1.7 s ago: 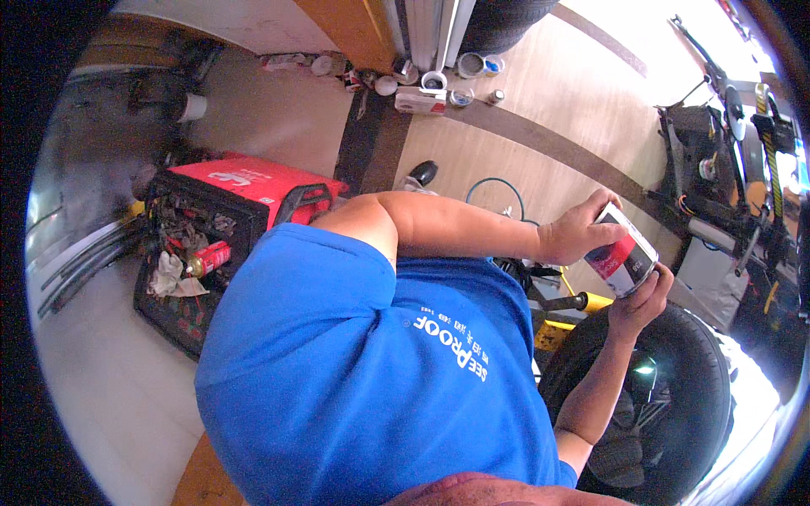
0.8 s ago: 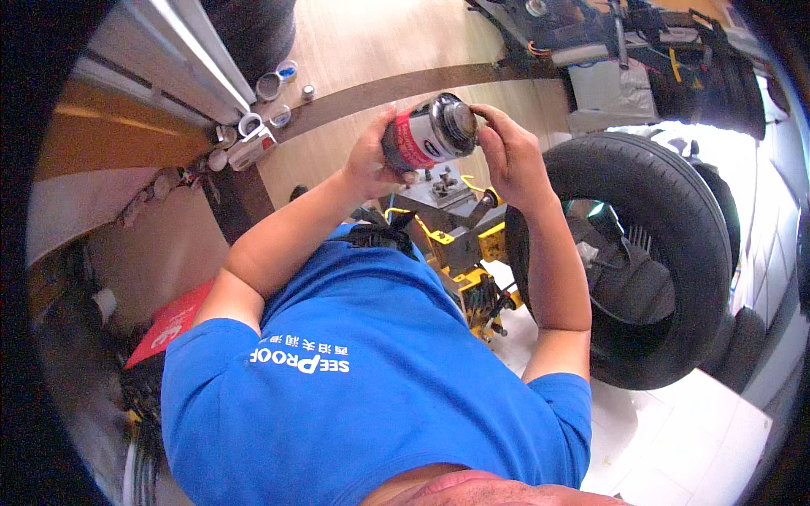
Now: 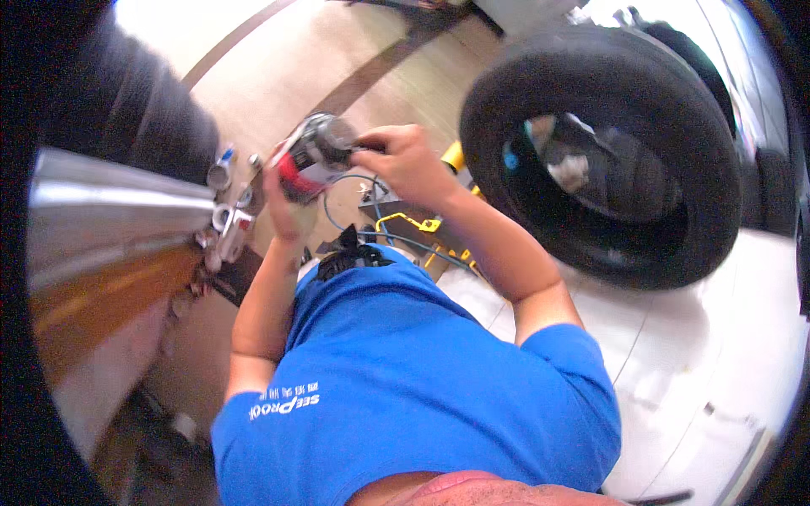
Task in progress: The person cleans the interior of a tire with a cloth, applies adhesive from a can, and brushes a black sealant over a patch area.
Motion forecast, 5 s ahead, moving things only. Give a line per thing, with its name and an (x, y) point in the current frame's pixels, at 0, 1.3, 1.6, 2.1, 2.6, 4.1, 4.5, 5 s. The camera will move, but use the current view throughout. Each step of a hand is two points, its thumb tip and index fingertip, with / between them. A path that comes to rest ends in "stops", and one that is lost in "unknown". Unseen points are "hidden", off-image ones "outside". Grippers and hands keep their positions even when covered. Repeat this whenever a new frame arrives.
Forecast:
metal adhesive can with red and white label: (313, 157) (314, 144) (322, 154) (326, 167) (337, 175) (320, 165) (317, 173) (325, 175)
small dark metal prying tool: (367, 147) (458, 152) (392, 148) (381, 159) (381, 166) (414, 121) (365, 150) (368, 163)
left hand: (264, 163)/(295, 141) (285, 142)/(331, 134) (292, 148)/(344, 139) (283, 156)/(331, 151) (300, 161)/(343, 160) (290, 162)/(334, 147) (298, 167)/(340, 158) (279, 165)/(323, 156)
right hand: (358, 160)/(358, 151) (456, 151)/(453, 149) (392, 152)/(389, 147) (376, 167)/(371, 158) (384, 173)/(387, 165) (405, 123)/(412, 118) (364, 159)/(363, 148) (367, 169)/(368, 159)

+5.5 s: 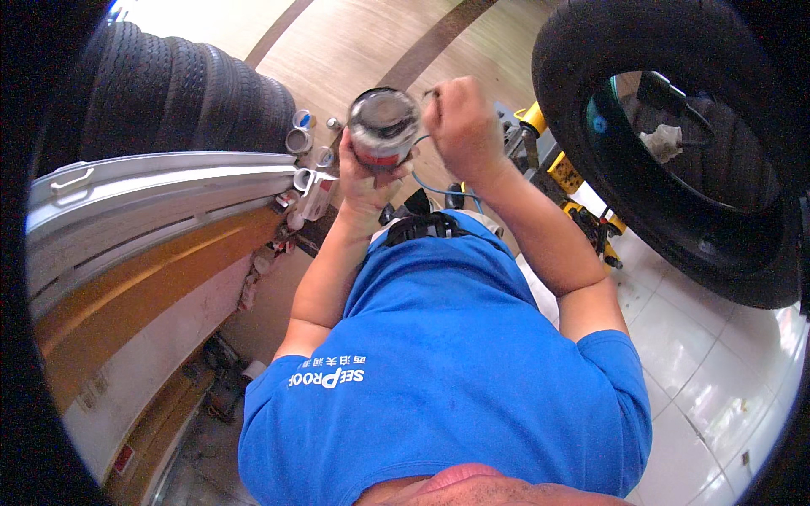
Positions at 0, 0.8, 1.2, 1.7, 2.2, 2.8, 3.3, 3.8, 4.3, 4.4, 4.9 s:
metal adhesive can with red and white label: (382, 129) (380, 145) (385, 144) (383, 131) (377, 150) (384, 174) (373, 119) (387, 114) (384, 124) (386, 127) (376, 124)
small dark metal prying tool: (432, 92) (415, 130) (414, 123) (425, 93) (405, 119) (409, 159) (416, 110) (433, 80) (428, 97) (428, 100) (413, 97)
left hand: (344, 128)/(394, 115) (345, 133)/(393, 129) (338, 137)/(390, 129) (338, 132)/(388, 118) (376, 154)/(405, 138) (360, 143)/(399, 148) (327, 117)/(380, 106) (350, 115)/(409, 108) (348, 122)/(406, 116) (347, 121)/(406, 117) (333, 126)/(392, 117)
right hand: (436, 96)/(445, 94) (415, 141)/(409, 130) (421, 135)/(421, 125) (430, 91)/(437, 88) (409, 127)/(406, 117) (421, 166)/(419, 158) (417, 110)/(421, 105) (429, 78)/(440, 79) (423, 108)/(419, 95) (425, 113)/(420, 100) (416, 96)/(417, 92)

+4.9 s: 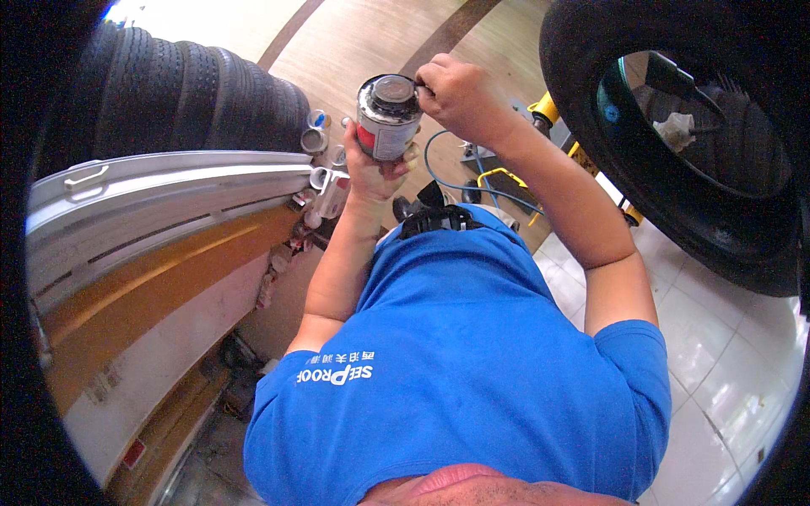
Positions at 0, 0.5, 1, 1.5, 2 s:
small dark metal prying tool: (423, 87) (448, 37) (414, 106) (449, 100) (432, 98)
left hand: (345, 119)/(403, 109) (355, 124)/(407, 111) (361, 123)/(416, 117) (357, 111)/(400, 100) (365, 117)/(414, 107)
right hand: (425, 87)/(426, 83) (443, 49)/(443, 41) (421, 110)/(416, 104) (440, 104)/(442, 96) (433, 96)/(425, 100)

